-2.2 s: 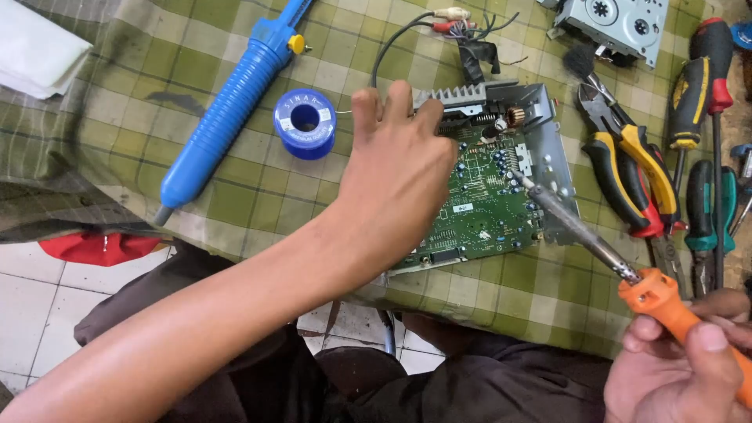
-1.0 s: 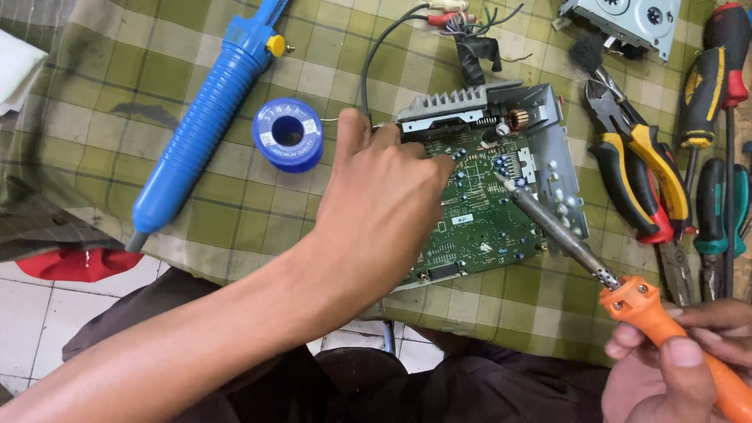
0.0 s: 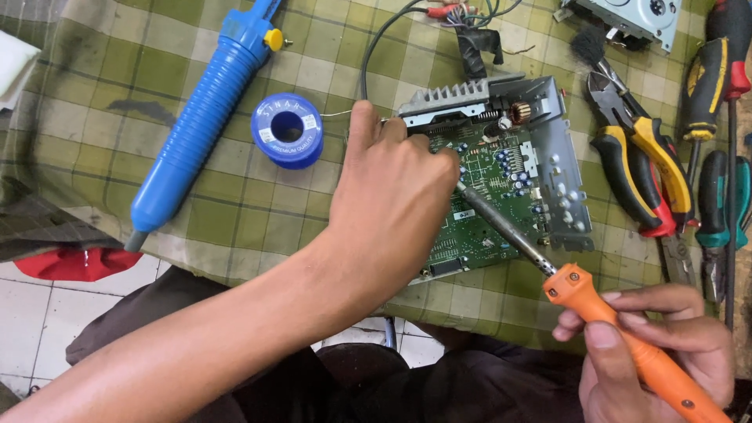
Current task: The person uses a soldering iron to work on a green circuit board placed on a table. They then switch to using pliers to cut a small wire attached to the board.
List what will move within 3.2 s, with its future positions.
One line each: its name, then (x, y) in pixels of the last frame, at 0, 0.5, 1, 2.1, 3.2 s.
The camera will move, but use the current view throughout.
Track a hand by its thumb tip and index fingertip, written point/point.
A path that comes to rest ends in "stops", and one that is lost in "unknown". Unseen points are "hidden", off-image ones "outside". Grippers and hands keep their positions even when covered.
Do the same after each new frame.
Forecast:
soldering iron with orange handle: (568, 284) (561, 287) (562, 288) (638, 290) (686, 292)
right hand: (600, 322)/(628, 331) (589, 326)/(620, 340) (590, 329)/(621, 340) (686, 337)/(700, 330) (736, 349)/(735, 314)

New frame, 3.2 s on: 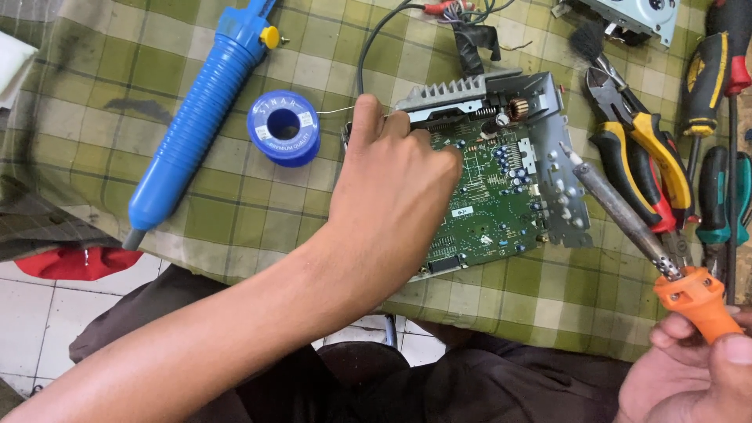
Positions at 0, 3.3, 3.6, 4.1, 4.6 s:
soldering iron with orange handle: (685, 288) (696, 295) (690, 292) (644, 284) (629, 281)
left hand: (397, 202)/(419, 199) (445, 243)/(417, 192) (442, 247)/(418, 197) (438, 253)/(405, 212) (447, 260)/(407, 200)
right hand: (735, 345)/(734, 310) (739, 353)/(723, 311) (737, 340)/(727, 294) (701, 325)/(689, 304) (685, 320)/(678, 307)

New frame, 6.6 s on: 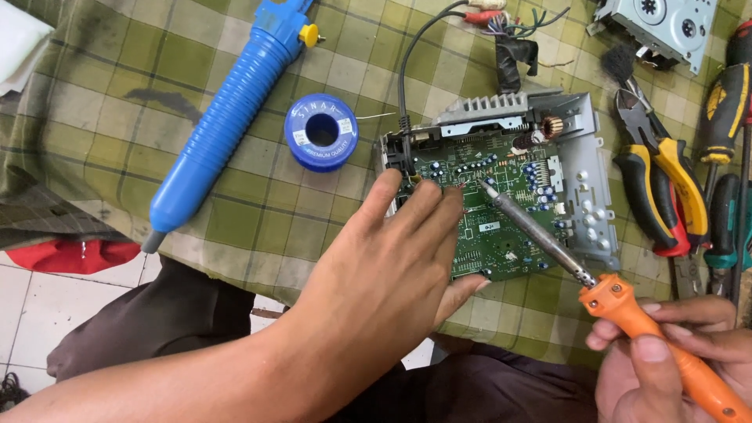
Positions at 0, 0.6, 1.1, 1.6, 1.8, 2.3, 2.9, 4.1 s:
soldering iron with orange handle: (605, 295) (612, 299) (597, 298) (598, 301) (593, 299) (595, 305) stops
right hand: (651, 334)/(675, 339) (661, 338)/(673, 343) (640, 335)/(662, 343) (640, 337)/(652, 349) (636, 339)/(651, 347) (637, 342)/(656, 354) (638, 343)/(656, 362) (637, 344)/(654, 361)

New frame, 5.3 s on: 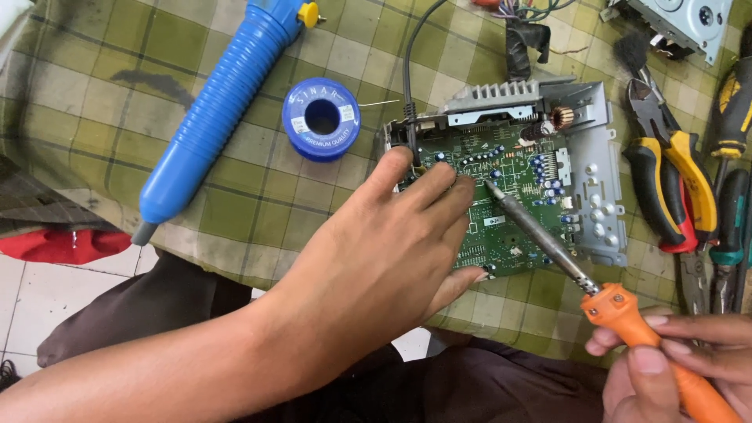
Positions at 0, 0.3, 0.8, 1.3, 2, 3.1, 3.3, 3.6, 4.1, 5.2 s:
soldering iron with orange handle: (607, 303) (635, 308) (676, 310) (684, 311) (687, 313) (702, 317) (696, 316) (701, 318) (701, 323) (705, 323)
left hand: (487, 278)/(428, 228) (487, 278)/(429, 226) (487, 279)/(429, 226) (488, 279)/(438, 221) (486, 278)/(436, 226) (493, 289)/(453, 199) (498, 285)/(448, 201) (477, 231)/(461, 211) (476, 222)/(459, 231) (451, 226)/(453, 225)
right hand: (658, 345)/(669, 354) (686, 354)/(688, 335) (725, 365)/(722, 336) (733, 367)/(730, 334) (732, 367)/(734, 334) (751, 377)/outside (744, 377)/(749, 368) outside/(745, 348) outside/(747, 348) (751, 385)/outside

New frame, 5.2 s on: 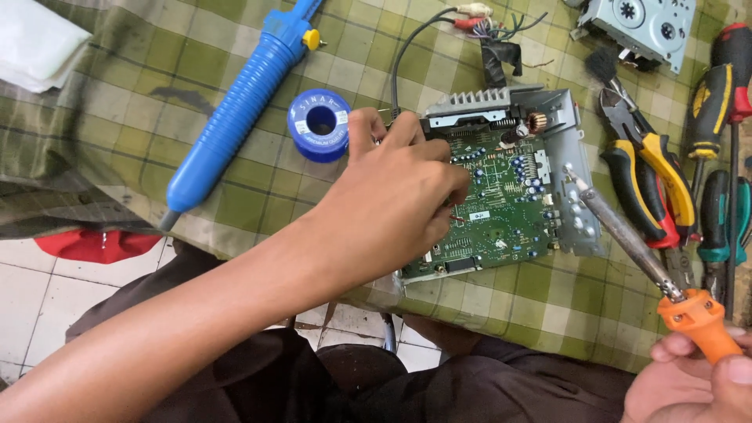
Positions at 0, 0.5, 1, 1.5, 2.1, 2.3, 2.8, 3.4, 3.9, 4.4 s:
soldering iron with orange handle: (687, 309) (702, 319) (704, 318) (709, 320) (708, 319) (707, 317) (707, 316) (709, 320) (719, 330) (747, 331)
left hand: (437, 212)/(439, 211) (459, 189)/(443, 218) (459, 196)/(454, 220) (439, 167)/(465, 183) (473, 210)/(416, 199) (465, 216)/(418, 203) (462, 216)/(423, 202) (458, 200)/(430, 203) (476, 206)/(449, 212) (404, 266)/(424, 169)
right hand: (731, 364)/(736, 337) outside/(751, 357) outside/(747, 341) outside/(749, 338) outside/(742, 337) outside/(737, 343) outside/(744, 339) outside/(737, 339) outside outside

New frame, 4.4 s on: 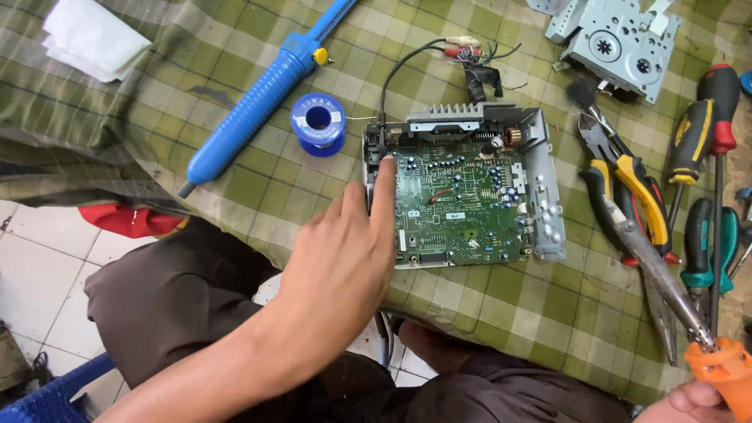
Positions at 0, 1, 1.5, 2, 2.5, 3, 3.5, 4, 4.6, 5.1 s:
soldering iron with orange handle: (714, 354) (696, 334) (686, 263) (629, 255) (553, 264) (526, 260) (542, 266) (532, 268) stops
green circuit board in metal chassis: (456, 194) (441, 219) (441, 215) stops
left hand: (363, 240)/(379, 154) (391, 212)/(406, 202) (396, 207)/(396, 218) (397, 199)/(391, 194) (401, 202)/(391, 199) (400, 205)/(392, 189) (401, 201)/(395, 192) (401, 202)/(392, 192) stops
right hand: outside/(733, 373) (682, 376)/(697, 340) (736, 319)/(718, 284) (675, 293)/(677, 268) (588, 289)/(603, 284) (556, 281)/(582, 289) (573, 287)/(591, 296) (565, 284)/(583, 296) (562, 285)/(579, 289) (552, 282)/(569, 288)

